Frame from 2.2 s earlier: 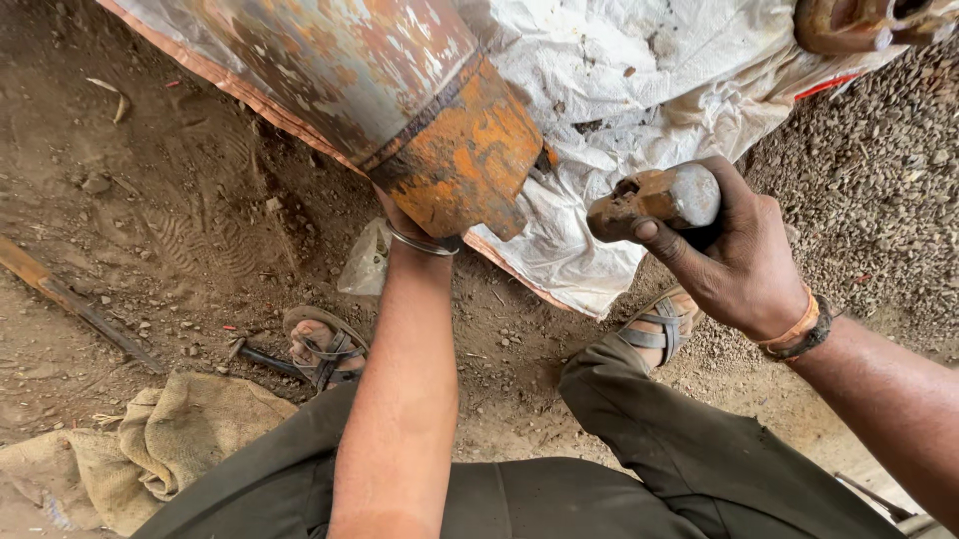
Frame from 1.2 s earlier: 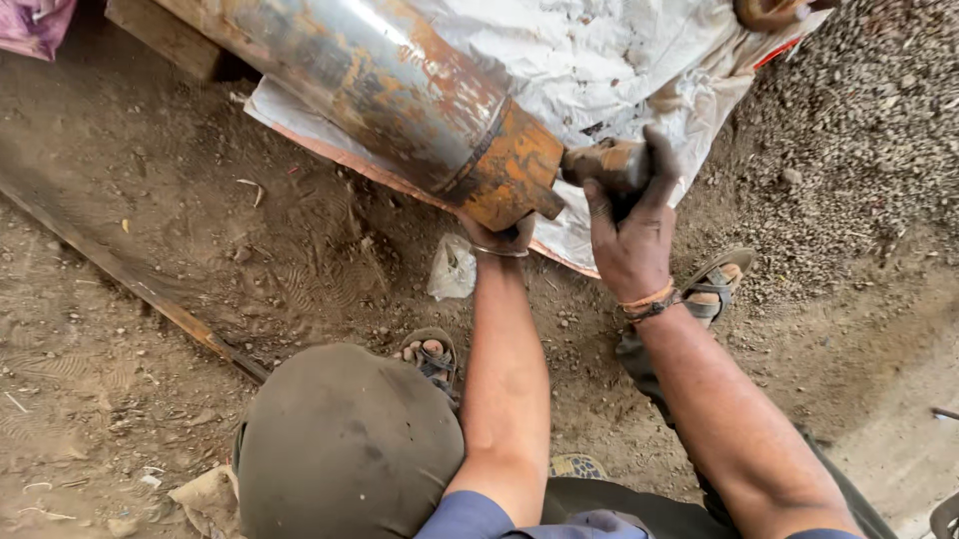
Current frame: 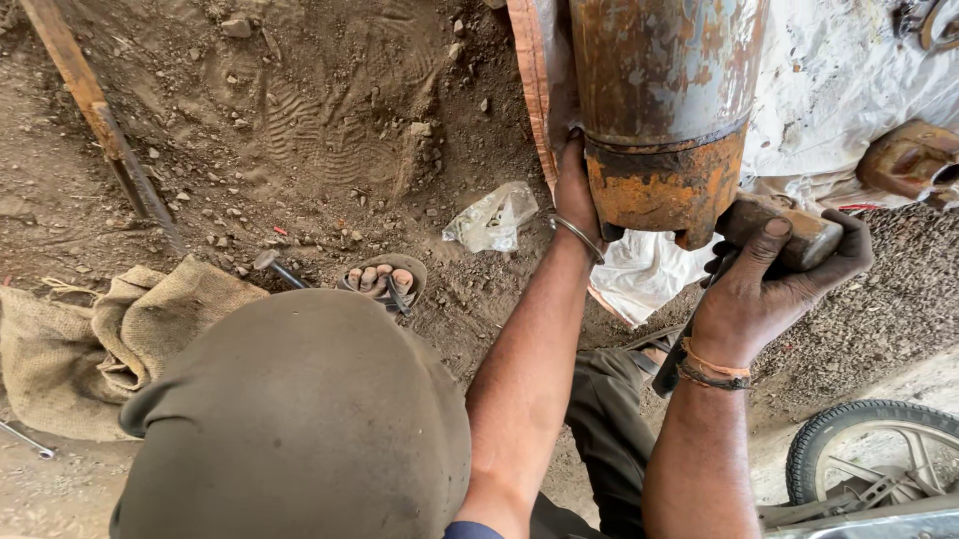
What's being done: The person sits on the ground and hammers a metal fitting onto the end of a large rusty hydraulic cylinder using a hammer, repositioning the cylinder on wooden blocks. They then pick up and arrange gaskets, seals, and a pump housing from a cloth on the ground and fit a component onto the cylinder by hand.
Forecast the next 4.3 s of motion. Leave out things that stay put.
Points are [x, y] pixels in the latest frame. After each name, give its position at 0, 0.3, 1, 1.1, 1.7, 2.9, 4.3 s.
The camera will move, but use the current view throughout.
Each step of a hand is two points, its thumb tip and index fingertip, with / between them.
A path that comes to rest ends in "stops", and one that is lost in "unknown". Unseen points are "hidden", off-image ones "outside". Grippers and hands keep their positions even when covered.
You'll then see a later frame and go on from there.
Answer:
large rusty metal cylinder: [664, 97] [667, 117] [587, 50] [580, 38] outside outside outside
short-handled sledge hammer: [761, 252] [788, 247] [774, 250] [838, 271] [829, 334] [902, 351] [757, 220]
left hand: [576, 129]/[616, 119] [576, 148]/[614, 144] [550, 132]/[603, 120] [546, 127]/[591, 113] [529, 121]/[568, 108] [517, 118]/[566, 102] [546, 108]/[609, 101]
right hand: [777, 222]/[834, 222] [790, 231]/[847, 225] [785, 248]/[845, 247] [835, 267]/[917, 274] [743, 236]/[818, 221] [870, 316]/[947, 329] [754, 245]/[846, 222]

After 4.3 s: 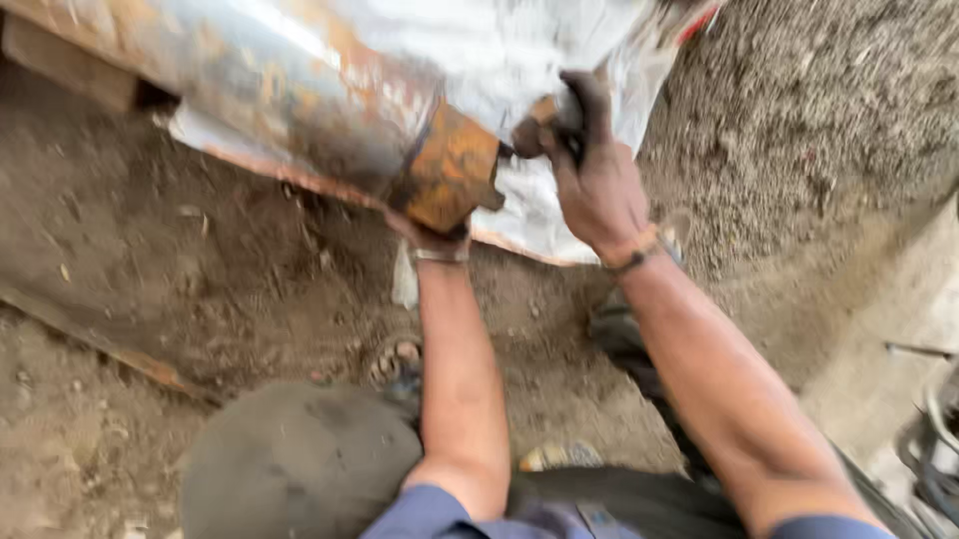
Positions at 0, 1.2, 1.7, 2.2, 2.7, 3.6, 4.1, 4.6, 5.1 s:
large rusty metal cylinder: [262, 82] outside outside outside [220, 16] [276, 70] [338, 73] [322, 83] [255, 62]
short-handled sledge hammer: [551, 130] [596, 199] [596, 199] [596, 199] [560, 158] [554, 163] [548, 175] [562, 162] [583, 137]
left hand: [383, 174]/[423, 129] [386, 151]/[426, 111] [371, 151]/[415, 96] [378, 153]/[419, 150] [380, 152]/[415, 115] [379, 152]/[420, 98] [395, 171]/[416, 133] [396, 166]/[430, 132] [381, 177]/[425, 139]
right hand: [564, 149]/[591, 87] [457, 130]/[470, 92] [416, 127]/[464, 60] [430, 14]/[442, 53] [555, 126]/[598, 110] [416, 114]/[442, 58] [551, 98]/[584, 87] [547, 146]/[598, 68] [578, 136]/[586, 124]

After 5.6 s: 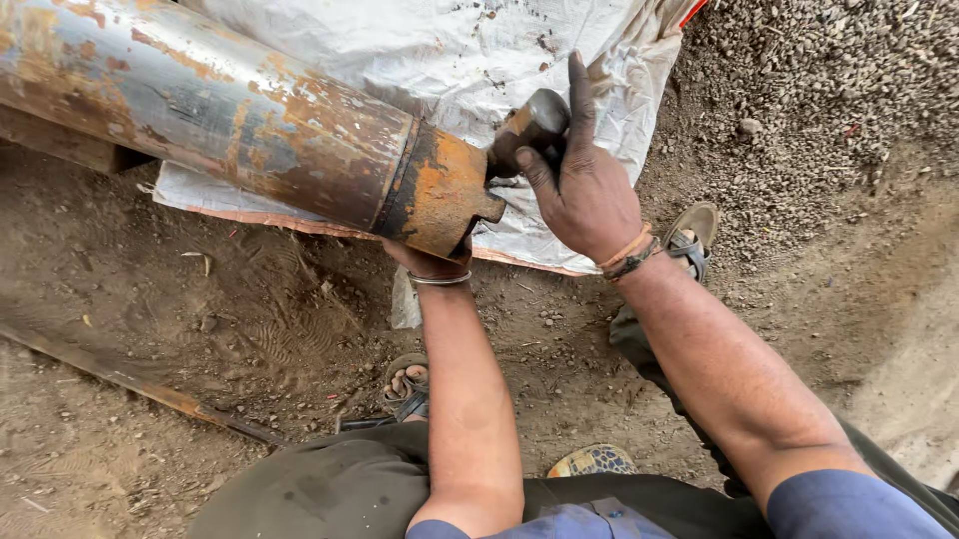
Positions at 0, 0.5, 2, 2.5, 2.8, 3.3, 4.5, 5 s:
large rusty metal cylinder: [232, 117] [245, 128] [221, 114] [208, 107] [214, 108] [199, 97] [284, 111] [289, 125]
short-handled sledge hammer: [532, 135] [666, 86] [538, 125] [601, 91] [519, 151] [538, 129] [615, 125] [561, 149]
left hand: [373, 204]/[408, 162] [375, 212]/[406, 170] [382, 204]/[417, 164] [368, 204]/[402, 165] [363, 200]/[399, 160] [364, 198]/[398, 156] [374, 185]/[402, 147] [375, 175]/[406, 139]
right hand: [525, 160]/[589, 77] [589, 122]/[637, 55] [573, 147]/[589, 93] [617, 91]/[633, 52] [555, 171]/[572, 107] [581, 149]/[583, 89] [611, 129]/[606, 72] [449, 120]/[448, 106]

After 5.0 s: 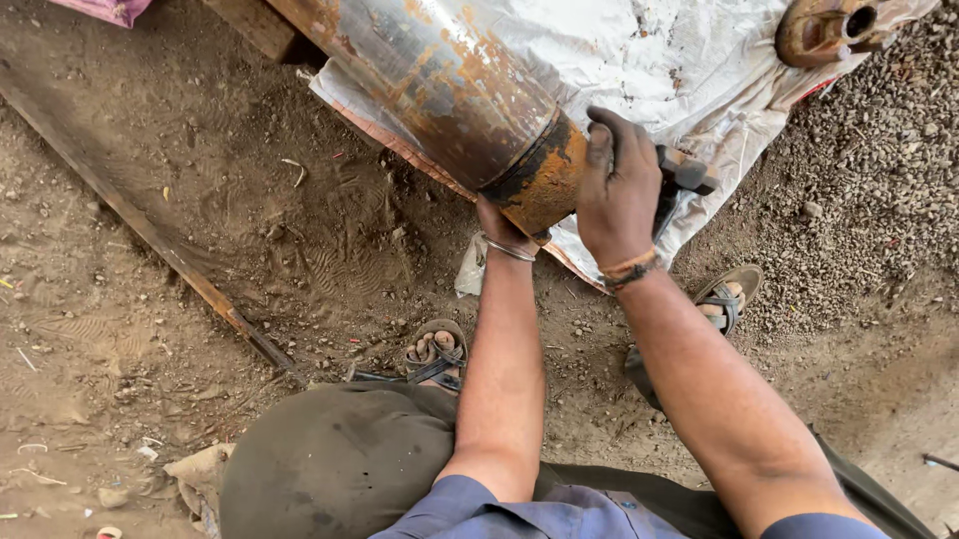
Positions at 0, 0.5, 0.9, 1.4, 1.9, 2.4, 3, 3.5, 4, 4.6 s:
large rusty metal cylinder: [442, 90] [450, 85] [421, 49] [435, 29] [447, 53] [438, 69] [417, 40] [463, 43] [463, 68] [429, 54]
short-handled sledge hammer: [677, 183] [677, 183] [677, 183] [677, 183] [667, 198] [673, 194] [655, 187] [655, 187] [661, 202] [694, 215]
left hand: [484, 157]/[521, 135] [479, 140]/[519, 119] [464, 129]/[509, 100] [479, 161]/[518, 150] [471, 152]/[505, 113] [488, 161]/[536, 138] [501, 146]/[514, 109] [494, 154]/[530, 120] [496, 171]/[526, 131] [497, 166]/[532, 136]
right hand: [599, 129]/[595, 118] [561, 116]/[568, 104] [541, 108]/[562, 100] outside/[588, 59] [704, 151]/[734, 167] [660, 187]/[749, 133] [517, 168]/[573, 101] [551, 96]/[596, 59] [673, 174]/[723, 168] [677, 175]/[683, 174]

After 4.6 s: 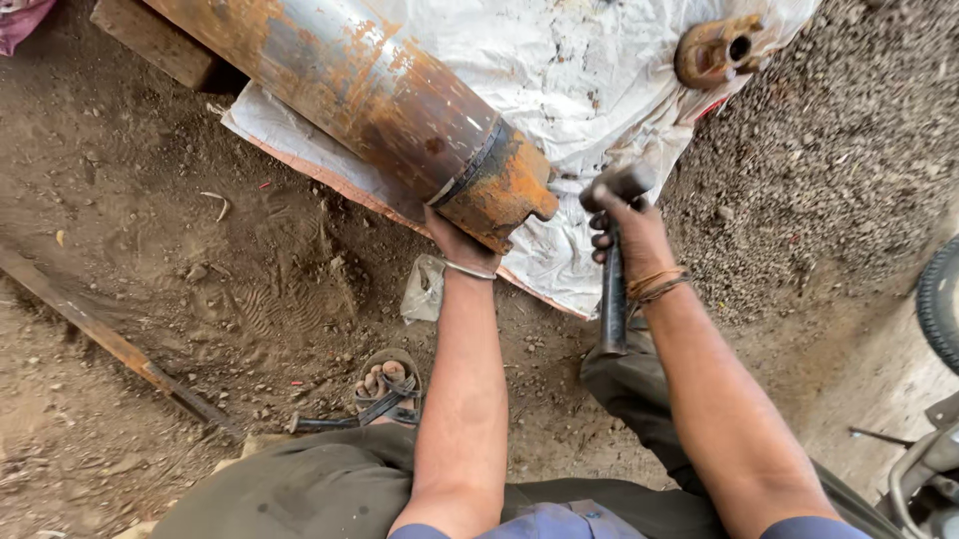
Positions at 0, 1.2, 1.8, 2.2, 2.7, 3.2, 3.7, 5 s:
large rusty metal cylinder: [352, 82] [338, 91] [314, 96] [316, 95] [306, 82] [310, 77] [306, 75] [310, 97]
short-handled sledge hammer: [616, 222] [592, 164] [591, 176] [634, 179] [571, 189] [585, 177] [617, 162] [572, 194]
left hand: [430, 187]/[461, 157] [403, 200]/[438, 166] [403, 205]/[444, 174] [395, 210]/[433, 179] [405, 204]/[444, 176] [406, 204]/[440, 176] [413, 195]/[443, 165] [404, 193]/[435, 166]
right hand: [597, 187]/[604, 187] [572, 165]/[613, 122] [581, 179]/[612, 130] [613, 180]/[659, 141] [573, 195]/[612, 149] [586, 197]/[612, 149] [608, 184]/[631, 147] [601, 195]/[629, 154]

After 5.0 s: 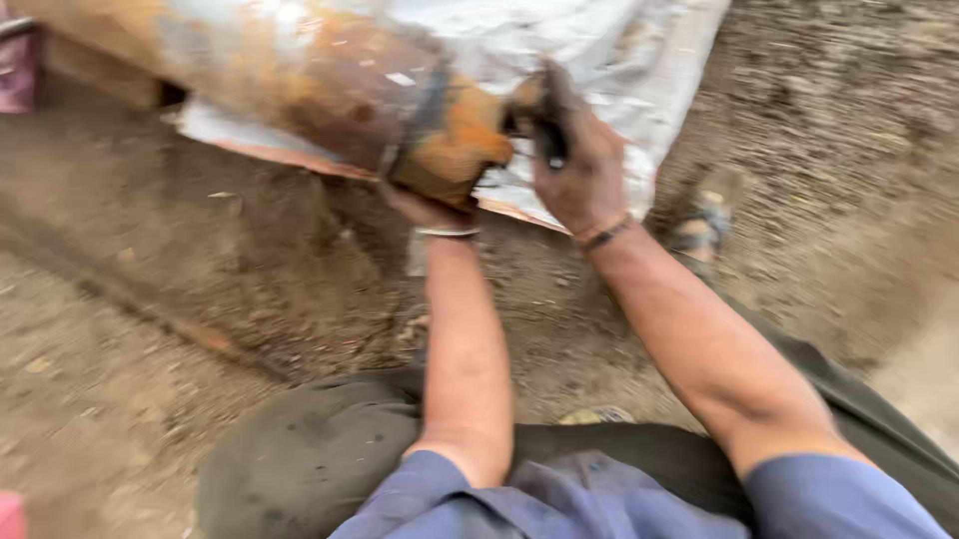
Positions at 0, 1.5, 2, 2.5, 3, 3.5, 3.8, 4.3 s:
large rusty metal cylinder: [262, 67] [336, 45] outside outside outside outside outside outside
short-handled sledge hammer: [536, 117] [563, 172] [563, 172] [563, 172] [563, 172] hidden hidden hidden
left hand: [388, 146]/[418, 105] [375, 138]/[401, 93] [340, 135]/[372, 127] [346, 134]/[379, 123] outside outside outside outside
right hand: [587, 104]/[607, 44] [475, 32]/[494, 49] [445, 1]/[476, 39] [424, 10]/[454, 35] outside/[459, 19] outside outside outside

